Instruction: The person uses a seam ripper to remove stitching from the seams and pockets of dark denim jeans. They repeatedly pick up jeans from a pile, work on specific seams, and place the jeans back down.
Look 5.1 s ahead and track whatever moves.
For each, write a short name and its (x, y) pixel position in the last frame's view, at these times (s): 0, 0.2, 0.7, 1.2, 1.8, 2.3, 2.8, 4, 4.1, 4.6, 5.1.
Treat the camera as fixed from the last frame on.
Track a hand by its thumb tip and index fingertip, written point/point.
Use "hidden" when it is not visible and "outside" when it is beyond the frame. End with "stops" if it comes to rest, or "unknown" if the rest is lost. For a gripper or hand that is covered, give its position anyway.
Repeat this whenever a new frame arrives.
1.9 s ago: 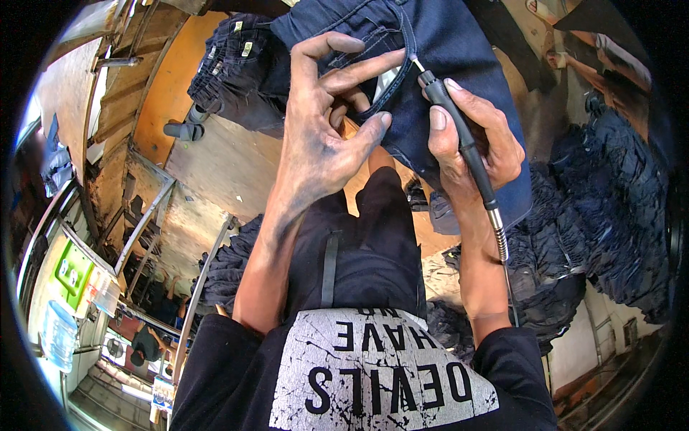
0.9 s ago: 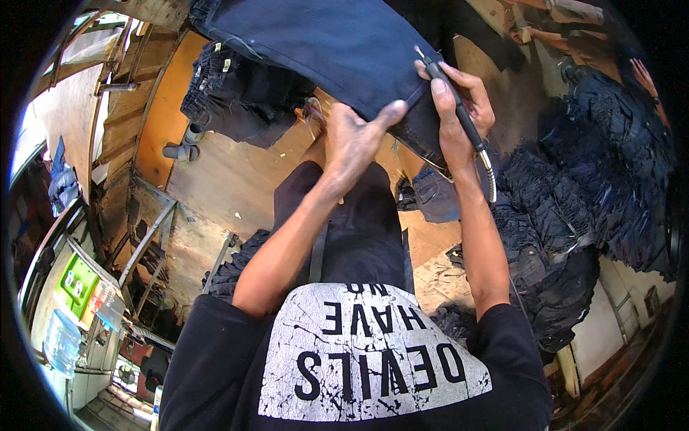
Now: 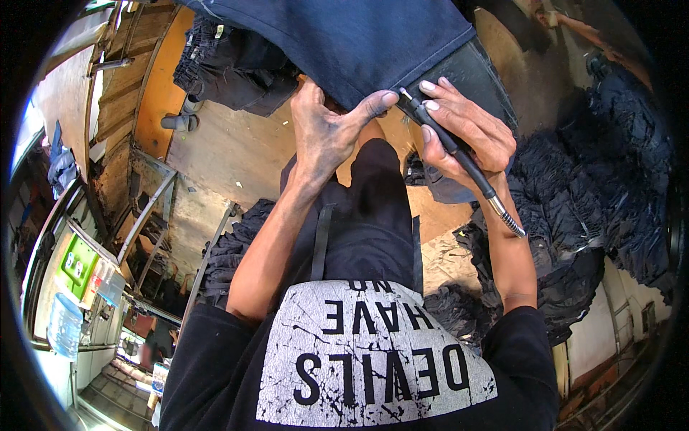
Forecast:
black pen-shaped rotary tool with cable: (458, 153) (459, 150) (466, 143) (454, 154) (469, 144) (457, 149) (463, 143) (483, 131) (484, 131) (492, 128) (490, 128)
dark blue denim shorts: (355, 43) (356, 44) (354, 43) (353, 42) (351, 33) (351, 38) (350, 38) (339, 36) stops
left hand: (392, 98)/(362, 83) (390, 99)/(358, 79) (389, 103)/(357, 81) (385, 102)/(356, 82) (373, 87)/(360, 84) (370, 87)/(360, 85) (372, 86)/(361, 82) (367, 80)/(351, 94) (366, 81)/(350, 95) (365, 82)/(349, 96) (365, 81)/(345, 102)
right hand: (429, 125)/(429, 107) (428, 121)/(433, 102) (435, 111)/(444, 93) (425, 125)/(428, 105) (443, 113)/(448, 97) (428, 122)/(429, 102) (433, 117)/(439, 95) (457, 100)/(466, 79) (459, 99)/(467, 78) (470, 93)/(483, 73) (469, 91)/(477, 74)

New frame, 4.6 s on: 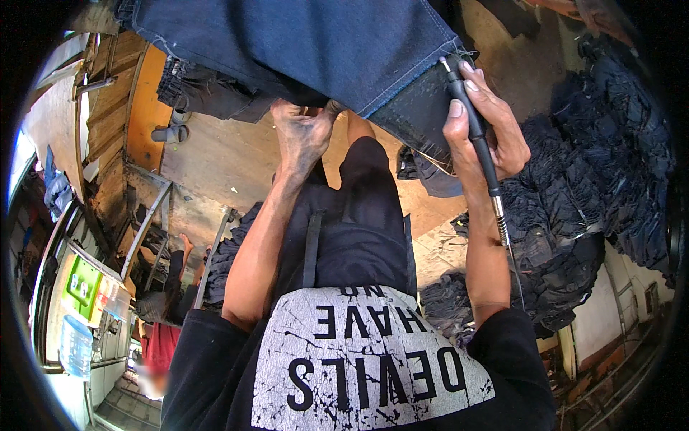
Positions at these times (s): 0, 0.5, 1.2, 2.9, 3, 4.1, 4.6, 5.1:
black pen-shaped rotary tool with cable: (478, 140) (476, 140) (530, 186) (451, 245) (437, 237) (462, 241) (472, 240) (458, 208)
dark blue denim shorts: (318, 48) (317, 48) outside (382, 166) (365, 154) hidden (200, 72) (200, 72)
dark blue denim shorts with white label: (439, 178) (439, 178) (439, 178) (439, 178) (439, 178) (439, 178) (518, 187) (498, 150)
left hand: (344, 93)/(330, 108) (345, 92)/(326, 116) (204, 59)/(157, 54) (336, 152)/(355, 137) (301, 145)/(318, 128) (447, 130)/(475, 129) (477, 208)/(491, 204) (464, 50)/(495, 81)
right hand: (454, 102)/(467, 81) (453, 101)/(461, 82) (542, 138)/(541, 106) (463, 229)/(469, 223) (441, 219)/(446, 212) (462, 222)/(470, 222) (466, 217)/(482, 226) (451, 191)/(489, 187)

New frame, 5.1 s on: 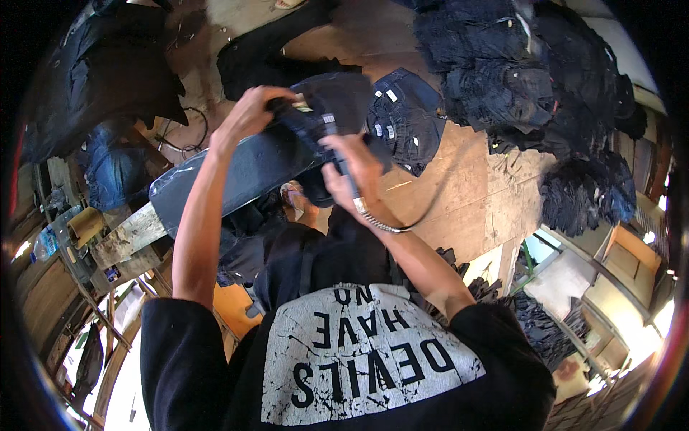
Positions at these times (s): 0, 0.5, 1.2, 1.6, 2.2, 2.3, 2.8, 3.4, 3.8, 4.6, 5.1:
black pen-shaped rotary tool with cable: (342, 167) (242, 198) (243, 161) (213, 191) (208, 195) (208, 193) (208, 193) (209, 189) (209, 185) (208, 182) (207, 176)
dark blue denim shorts with white label: (328, 119) (232, 179) (224, 173) (220, 170) (219, 171) (220, 170) (221, 172) (221, 172) (220, 172) (221, 180) (222, 180)
left hand: (267, 116)/(293, 100) (179, 211)/(163, 193) (195, 197)/(167, 193) (195, 197)/(164, 193) (192, 197)/(165, 196) (193, 197)/(166, 196) (193, 197)/(165, 199) (194, 199)/(163, 198) (191, 198)/(162, 197) (191, 201)/(162, 198) (195, 204)/(164, 196)
right hand: (333, 166)/(328, 143) (220, 206)/(207, 189) (222, 167)/(219, 156) (202, 194)/(188, 189) (199, 201)/(188, 193) (199, 200)/(187, 192) (199, 196)/(186, 189) (200, 190)/(186, 184) (199, 187)/(186, 180) (199, 184)/(187, 177) (199, 181)/(188, 171)

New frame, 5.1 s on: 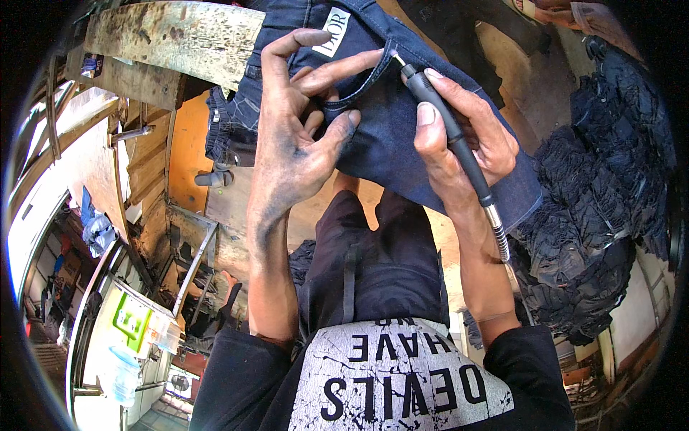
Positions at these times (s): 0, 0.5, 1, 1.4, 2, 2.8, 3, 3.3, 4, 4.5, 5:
black pen-shaped rotary tool with cable: (456, 140) (481, 154) (517, 188) (526, 211) (511, 227) (515, 216) (517, 211) (514, 219) (529, 212) (506, 236) (529, 225)
dark blue denim shorts with white label: (401, 113) (399, 120) (351, 109) (401, 119) (416, 134) (411, 135) (413, 135) (412, 138) (424, 154) (403, 146) (401, 150)
left hand: (355, 111)/(320, 37) (375, 90)/(329, 30) (454, 113)/(467, 58) (475, 60)/(480, 54) (478, 54)/(479, 45) (478, 57)/(486, 46) (481, 59)/(487, 46) (478, 56)/(484, 47) (504, 79)/(511, 49) (424, 196)/(417, 189) (438, 204)/(429, 194)
right hand: (422, 110)/(431, 80) (445, 123)/(452, 96) (507, 165)/(514, 138) (507, 186)/(509, 171) (486, 206)/(482, 196) (491, 191)/(492, 176) (493, 186)/(495, 172) (492, 194)/(491, 182) (512, 196)/(512, 180) (491, 215)/(492, 202) (518, 207)/(528, 185)

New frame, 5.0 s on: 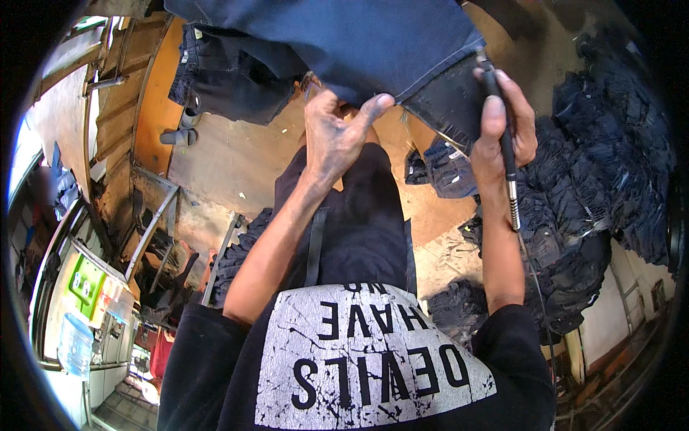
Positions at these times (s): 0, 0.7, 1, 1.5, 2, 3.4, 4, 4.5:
black pen-shaped rotary tool with cable: (502, 124) (505, 61) (513, 100) (468, 160) (469, 156) (485, 137) (493, 134) (490, 139)
dark blue denim shorts with white label: (344, 43) (345, 32) (352, 43) (364, 58) (364, 59) (347, 35) (345, 38) (347, 46)
left hand: (387, 104)/(378, 98) (396, 98)/(369, 67) (398, 109)/(385, 107) (395, 106)/(381, 115) (394, 108)/(383, 113) (390, 108)/(375, 123) stops
right hand: (484, 100)/(493, 74) (457, 35)/(472, 20) (478, 50)/(489, 39) (444, 135)/(440, 116) (445, 132)/(443, 113) (468, 109)/(473, 85) (475, 102)/(485, 81) (472, 108)/(475, 85)

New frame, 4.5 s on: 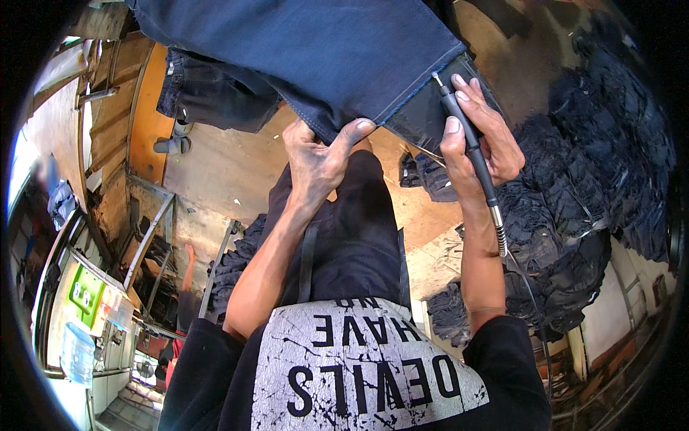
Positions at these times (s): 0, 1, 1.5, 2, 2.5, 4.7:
black pen-shaped rotary tool with cable: (474, 151) (448, 178) (489, 100) (494, 95) (578, 178) (314, 62)
dark blue denim shorts with white label: (318, 56) (329, 62) outside (305, 6) (492, 109) (274, 3)
left hand: (367, 122)/(352, 132) (370, 121)/(358, 124) (203, 75)/(175, 67) outside (421, 33)/(397, 21) (254, 50)/(190, 24)
right hand: (454, 117)/(456, 92) (421, 153)/(413, 132) (440, 42)/(466, 26) (461, 52)/(481, 45) (589, 138)/(593, 135) (274, 51)/(263, 24)

